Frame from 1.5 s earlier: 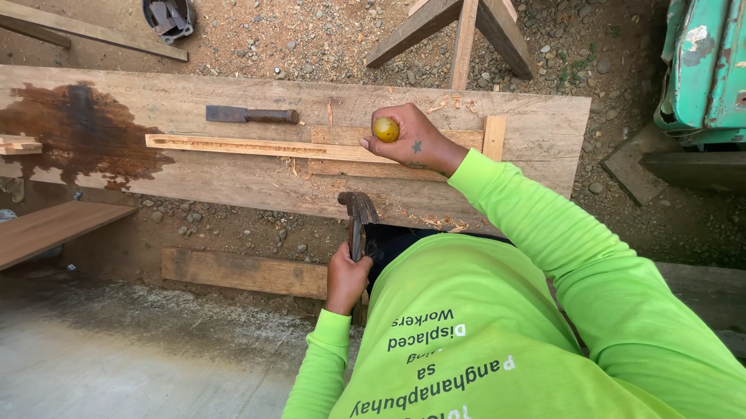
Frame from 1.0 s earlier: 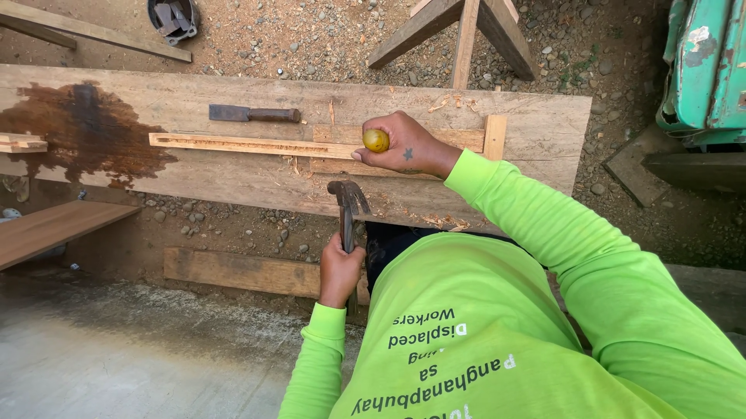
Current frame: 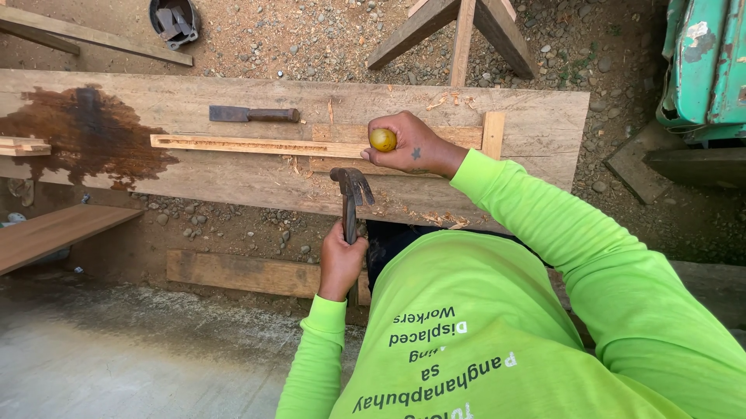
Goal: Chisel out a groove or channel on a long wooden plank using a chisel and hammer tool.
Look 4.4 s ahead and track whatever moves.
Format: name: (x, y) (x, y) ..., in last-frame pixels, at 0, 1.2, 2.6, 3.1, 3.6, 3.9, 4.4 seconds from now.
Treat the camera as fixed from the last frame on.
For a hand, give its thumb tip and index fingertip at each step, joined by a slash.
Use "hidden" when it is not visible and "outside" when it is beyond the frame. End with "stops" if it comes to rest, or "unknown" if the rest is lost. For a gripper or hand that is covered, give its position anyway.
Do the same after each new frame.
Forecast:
claw hammer: (350, 212) (311, 208) (341, 187) (342, 208) (347, 231) (345, 239) (354, 245)
yellow-handled chisel: (385, 141) (374, 151) (374, 148) (435, 128) (440, 123) (376, 186) (376, 184)
left hand: (362, 238)/(357, 236) (335, 222)/(328, 217) (351, 203)/(337, 197) (357, 232)/(351, 228) (361, 256)/(356, 253) (358, 262)/(354, 262) (362, 270)/(357, 270)
right hand: (363, 158)/(382, 150) (357, 171)/(375, 160) (365, 172)/(369, 163) (413, 152)/(430, 145) (409, 138)/(428, 134) (344, 204)/(361, 195) (345, 203)/(359, 192)

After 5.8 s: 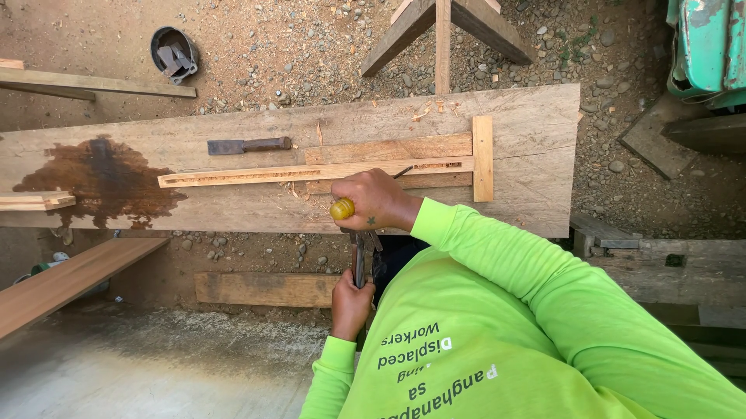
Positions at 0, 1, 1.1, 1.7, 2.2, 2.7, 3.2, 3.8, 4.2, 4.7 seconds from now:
claw hammer: (360, 258) (361, 258) (361, 257) (362, 257) (342, 238) (307, 205) (320, 189) (306, 203) (326, 203) (317, 195)
yellow-handled chisel: (365, 196) (365, 195) (365, 195) (365, 194) (358, 175) (357, 155) (357, 150) (354, 161) (359, 167) (360, 160)
left hand: (371, 281)/(366, 281) (371, 282)/(365, 281) (371, 282)/(365, 282) (372, 282)/(367, 280) (356, 265)/(350, 263) (327, 232)/(319, 231) (329, 227)/(318, 221) (323, 237)/(314, 232) (335, 238)/(324, 236) (331, 234)/(321, 233)
right hand: (337, 216)/(348, 204) (338, 215)/(349, 202) (339, 215)/(348, 202) (338, 215)/(350, 202) (336, 197)/(356, 183) (343, 181)/(354, 168) (344, 177)/(337, 169) (350, 186)/(349, 177) (352, 197)/(350, 188) (355, 189)/(347, 181)

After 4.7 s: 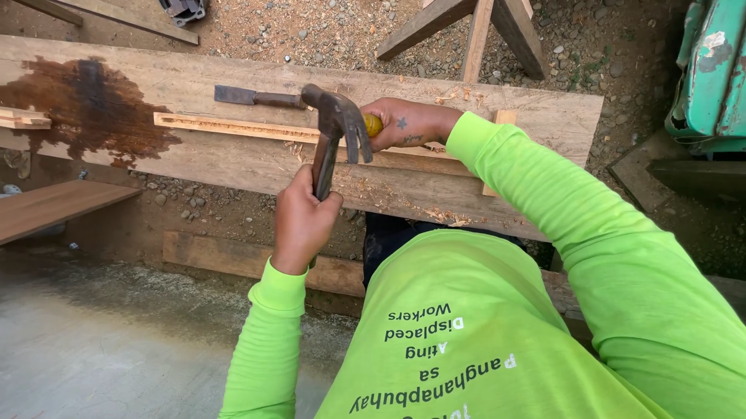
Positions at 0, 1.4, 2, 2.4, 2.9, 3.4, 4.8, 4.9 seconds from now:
claw hammer: (328, 151) (332, 185) (362, 241) (367, 239) (372, 241) (372, 238) (327, 180) (361, 173)
yellow-handled chisel: (375, 126) (405, 129) (507, 122) (442, 113) (415, 114) (409, 116) (388, 138) (394, 136)
left hand: (335, 195)/(325, 192) (348, 214)/(342, 211) (370, 267)/(367, 260) (376, 264)/(373, 262) (380, 267)/(376, 261) (381, 264)/(376, 261) (346, 205)/(339, 203) (362, 204)/(351, 202)
right hand: (365, 155)/(358, 146) (394, 158)/(405, 143) (486, 135)/(498, 124) (408, 112)/(426, 118) (387, 124)/(403, 127) (381, 126)/(399, 130) (370, 155)/(387, 148) (372, 158)/(377, 148)

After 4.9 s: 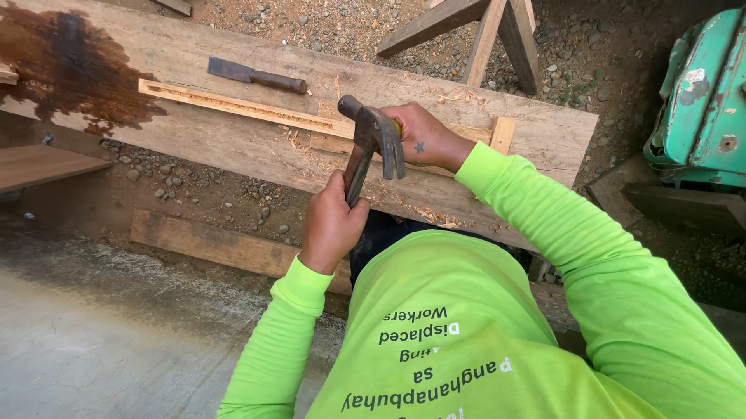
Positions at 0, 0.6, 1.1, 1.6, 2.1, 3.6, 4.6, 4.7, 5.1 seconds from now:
claw hammer: (360, 161) (362, 160) (360, 157) (356, 153) (364, 154) (353, 164) (336, 172) (336, 170) (280, 169)
yellow-handled chisel: (396, 128) hidden hidden hidden hidden (394, 134) (379, 133) (378, 130) (373, 129)
left hand: (357, 193)/(347, 190) (359, 196)/(346, 190) (358, 196)/(344, 188) (354, 191)/(340, 184) (362, 189)/(351, 181) (356, 183)/(356, 184) (344, 184)/(344, 183) (342, 184)/(342, 183) (310, 178)/(299, 178)
right hand: (372, 148)/(378, 138) (377, 149)/(377, 139) (377, 152)/(378, 140) (379, 152)/(380, 143) (382, 149)/(382, 141) (380, 146)/(381, 120) (354, 153)/(350, 124) (356, 143)/(353, 119) (351, 139)/(348, 118)

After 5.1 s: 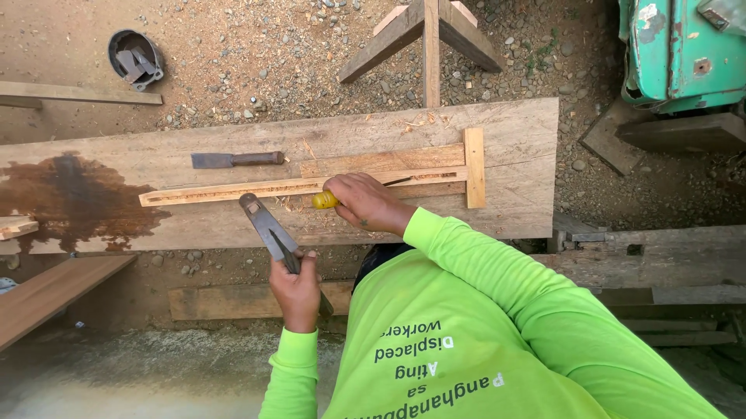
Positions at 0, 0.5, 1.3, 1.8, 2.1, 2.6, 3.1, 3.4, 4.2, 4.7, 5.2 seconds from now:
claw hammer: (286, 254) (311, 238) (301, 239) (290, 235) (287, 238) (293, 238) (288, 236) (300, 233) (299, 230) (315, 221) (315, 229)
yellow-handled chisel: (356, 193) (360, 192) (349, 187) (345, 184) (342, 184) (344, 186) (345, 185) (346, 183) (350, 184) (443, 151) (360, 197)
left hand: (315, 252)/(305, 256) (322, 255)/(314, 252) (316, 249)/(311, 246) (311, 248)/(307, 244) (311, 245)/(307, 243) (316, 248)/(310, 245) (314, 242)/(309, 238) (315, 243)/(309, 241) (315, 245)/(311, 244) (327, 234)/(323, 234) (328, 244)/(324, 243)
right hand: (339, 208)/(330, 193) (337, 205)/(330, 195) (335, 202)/(327, 191) (330, 199)/(324, 188) (326, 195)/(320, 184) (330, 198)/(322, 186) (328, 199)/(322, 186) (329, 198)/(323, 185) (332, 198)/(325, 185) (436, 163)/(435, 153) (344, 218)/(337, 202)

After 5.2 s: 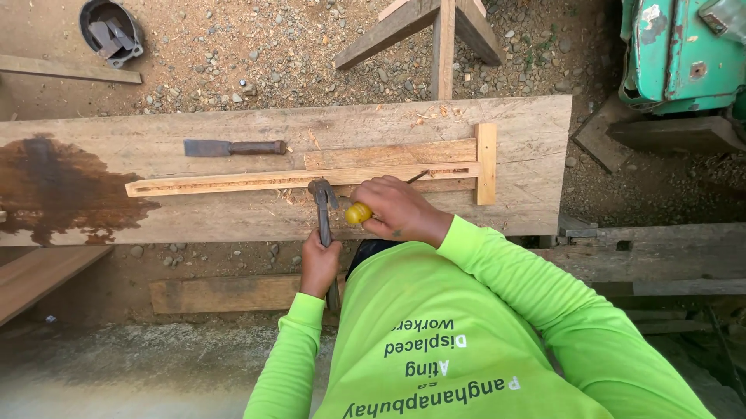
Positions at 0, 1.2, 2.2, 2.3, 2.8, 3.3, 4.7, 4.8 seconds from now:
claw hammer: (324, 227) (309, 238) (314, 232) (308, 233) (292, 239) (296, 242) (298, 239) (307, 236)
yellow-handled chisel: (382, 199) (359, 188) (369, 185) (380, 180) (366, 186) stops
left hand: (338, 242)/(333, 241) (328, 248)/(323, 245) (324, 242)/(320, 239) (325, 248)/(322, 245) (314, 247)/(308, 244) (316, 250)/(311, 245) (324, 246)/(319, 243) (323, 246)/(319, 243)
right hand: (365, 219)/(359, 203) (336, 206)/(336, 190) (347, 199)/(348, 185) (355, 200)/(354, 186) (341, 210)/(339, 189) (342, 206)/(345, 188) (339, 200)/(342, 185) (339, 200)/(343, 186)

